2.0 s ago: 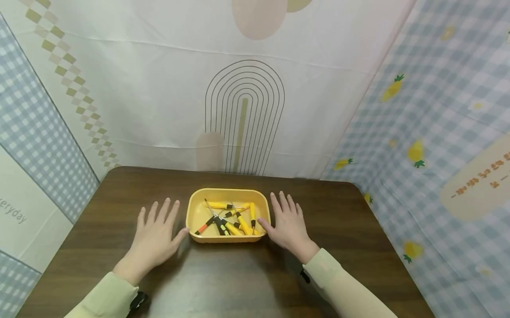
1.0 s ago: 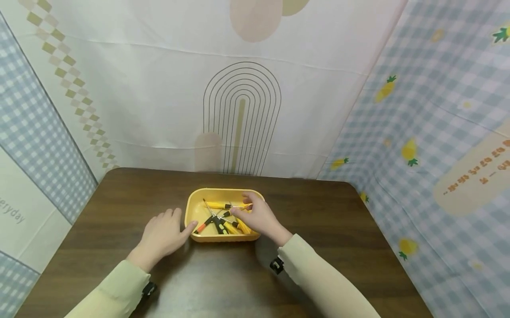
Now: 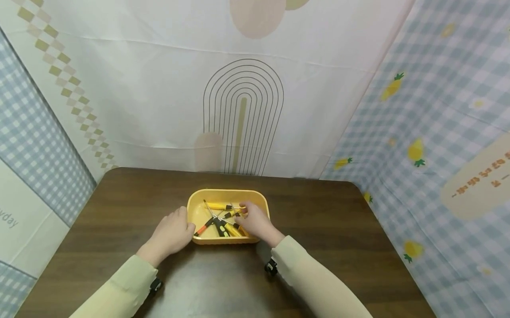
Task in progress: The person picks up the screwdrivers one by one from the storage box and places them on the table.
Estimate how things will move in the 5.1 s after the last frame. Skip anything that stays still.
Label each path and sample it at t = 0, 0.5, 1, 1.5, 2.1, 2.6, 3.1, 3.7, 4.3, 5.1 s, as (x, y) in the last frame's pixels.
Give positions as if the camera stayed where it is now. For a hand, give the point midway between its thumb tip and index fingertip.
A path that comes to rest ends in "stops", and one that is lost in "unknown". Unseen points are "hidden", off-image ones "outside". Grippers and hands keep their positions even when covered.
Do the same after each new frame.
yellow and black screwdriver: (240, 220) (239, 217) (240, 218) (240, 216) (240, 213) (269, 197) (284, 211) (282, 214) stops
right hand: (239, 211) (240, 216) (240, 217) (240, 214) (240, 207) (269, 191) (284, 204) (282, 212) stops

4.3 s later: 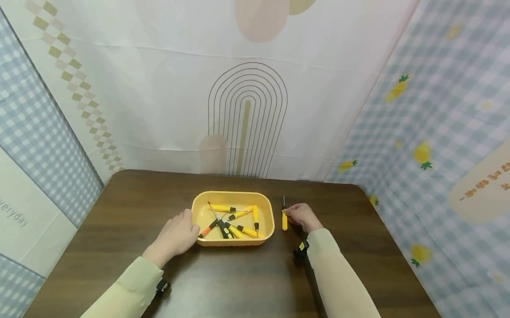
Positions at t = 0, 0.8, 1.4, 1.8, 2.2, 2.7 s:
right hand: (286, 212) (285, 213) (286, 213) (287, 213) (291, 206) (270, 194)

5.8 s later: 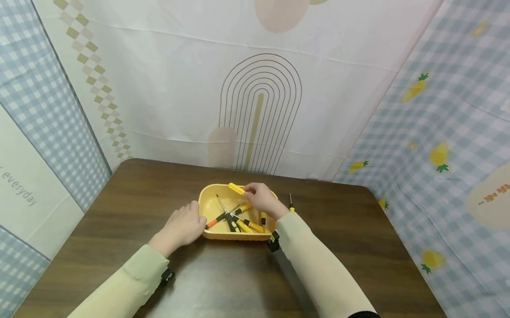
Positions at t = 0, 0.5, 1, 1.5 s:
yellow and black screwdriver: (246, 193) (261, 187) (290, 190) (303, 204)
right hand: (245, 191) (260, 185) (290, 187) (304, 200)

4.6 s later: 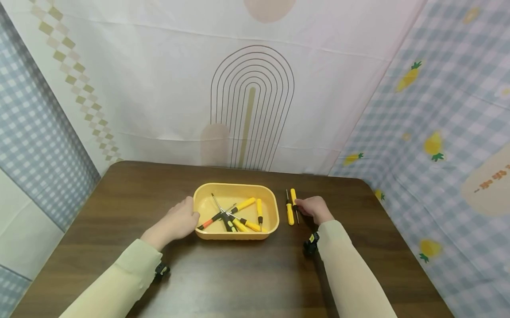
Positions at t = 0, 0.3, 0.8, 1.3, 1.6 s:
right hand: (299, 204) (299, 203) (302, 197) (278, 183) (258, 190)

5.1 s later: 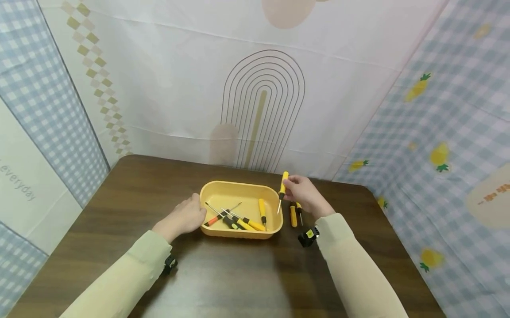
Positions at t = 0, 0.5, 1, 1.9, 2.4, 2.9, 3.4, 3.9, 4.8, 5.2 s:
yellow and black screwdriver: (283, 191) (304, 198) (308, 206) (310, 211) (306, 206) stops
right hand: (286, 181) (306, 189) (308, 199) (311, 207) (307, 205) (306, 204) (306, 205) (306, 205) (304, 192) (276, 187)

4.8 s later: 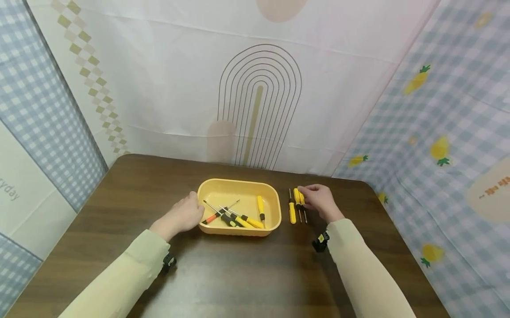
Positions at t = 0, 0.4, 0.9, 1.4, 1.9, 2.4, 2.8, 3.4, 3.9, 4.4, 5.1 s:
yellow and black screwdriver: (261, 212) (261, 212) (261, 212) (258, 212) (256, 212) (255, 212) (254, 211) (250, 208) (255, 195) (281, 188) (312, 202)
right hand: (302, 189) (274, 185) (259, 200) (255, 204) (256, 206) (256, 208) (258, 207) (251, 204) (255, 185) (281, 180) (312, 194)

